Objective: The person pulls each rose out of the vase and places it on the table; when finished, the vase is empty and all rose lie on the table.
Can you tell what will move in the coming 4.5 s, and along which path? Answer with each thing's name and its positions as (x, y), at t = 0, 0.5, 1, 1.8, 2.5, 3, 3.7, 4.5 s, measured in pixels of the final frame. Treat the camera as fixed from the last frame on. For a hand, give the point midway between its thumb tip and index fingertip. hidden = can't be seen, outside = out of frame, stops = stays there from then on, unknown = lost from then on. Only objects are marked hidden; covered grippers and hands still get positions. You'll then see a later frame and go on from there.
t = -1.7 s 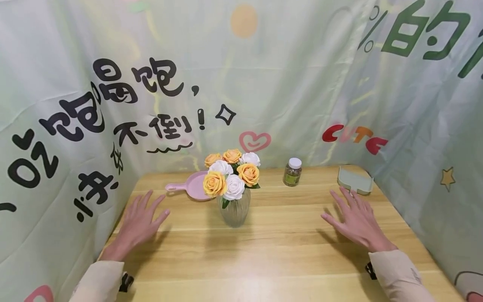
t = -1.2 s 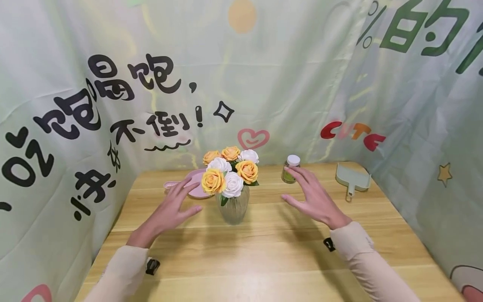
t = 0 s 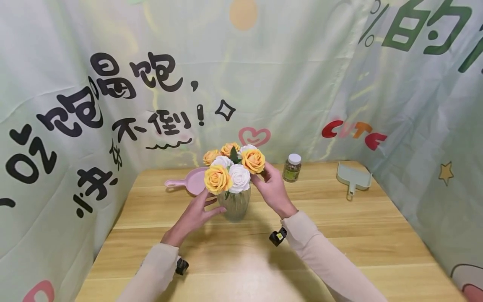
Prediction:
orange rose: (253, 160) (245, 161) (248, 142) (295, 98) (373, 90) (383, 142) (382, 190) (374, 199)
right hand: (252, 166) (247, 166) (250, 159) (283, 115) (365, 112) (386, 163) (384, 207) (379, 214)

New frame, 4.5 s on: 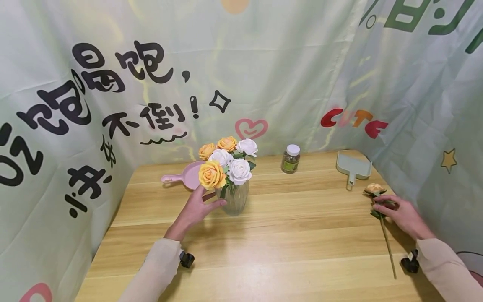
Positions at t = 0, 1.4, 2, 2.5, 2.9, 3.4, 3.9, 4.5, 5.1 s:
white rose: (247, 148) (247, 148) (247, 146) (255, 129) (272, 106) (326, 68) (358, 91) (341, 158) (330, 183)
right hand: (379, 204) (280, 161) (251, 162) (253, 147) (265, 127) (312, 91) (351, 114) (347, 173) (336, 196)

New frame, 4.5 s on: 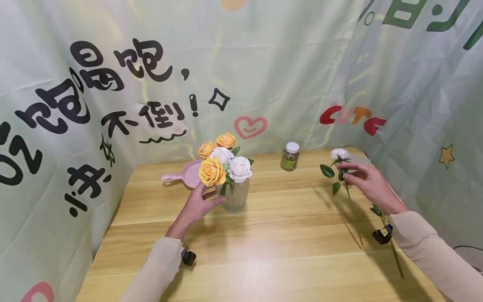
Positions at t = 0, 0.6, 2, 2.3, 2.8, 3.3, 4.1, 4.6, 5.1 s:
white rose: (340, 155) (329, 180) stops
white rose: (240, 169) (240, 169) (240, 169) (235, 171) (244, 155) (275, 123) (325, 97) (305, 141) (304, 170)
right hand: (346, 170) (335, 193) (270, 170) (243, 182) (245, 164) (267, 136) (314, 118) (305, 159) (307, 184)

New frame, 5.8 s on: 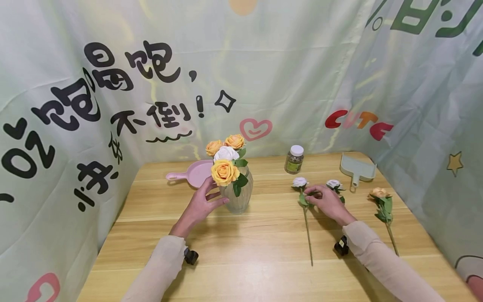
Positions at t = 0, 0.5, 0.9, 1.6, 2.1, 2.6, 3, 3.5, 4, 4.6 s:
orange rose: (235, 142) (235, 142) (235, 142) (235, 144) (254, 120) (314, 78) (311, 98) (284, 149) (273, 175) (274, 182)
right hand: (309, 196) (302, 183) (268, 169) (240, 163) (251, 140) (299, 102) (306, 120) (287, 164) (276, 190) (277, 196)

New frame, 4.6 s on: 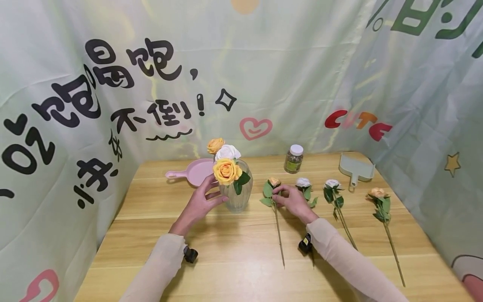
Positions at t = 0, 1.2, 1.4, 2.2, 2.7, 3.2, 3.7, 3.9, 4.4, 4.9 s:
orange rose: (216, 145) (216, 145) (216, 145) (213, 129) (153, 97) (163, 135) (204, 188) (209, 192) stops
left hand: (228, 185) (232, 182) (225, 171) (227, 148) (179, 118) (179, 155) (214, 203) (218, 207) (213, 206) (223, 186)
right hand: (277, 195) (251, 177) stops

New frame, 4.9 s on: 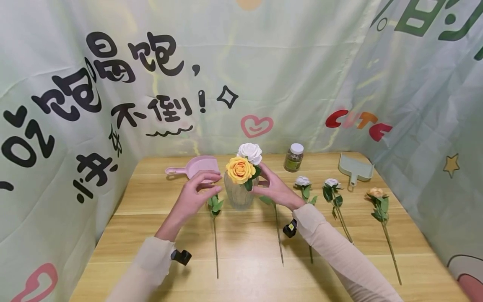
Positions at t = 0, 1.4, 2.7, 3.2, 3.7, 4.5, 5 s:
orange rose: (240, 169) (187, 124) (177, 185) (182, 190) stops
left hand: (223, 183) (208, 146) (184, 206) (188, 211) (188, 192) (248, 180) (250, 173)

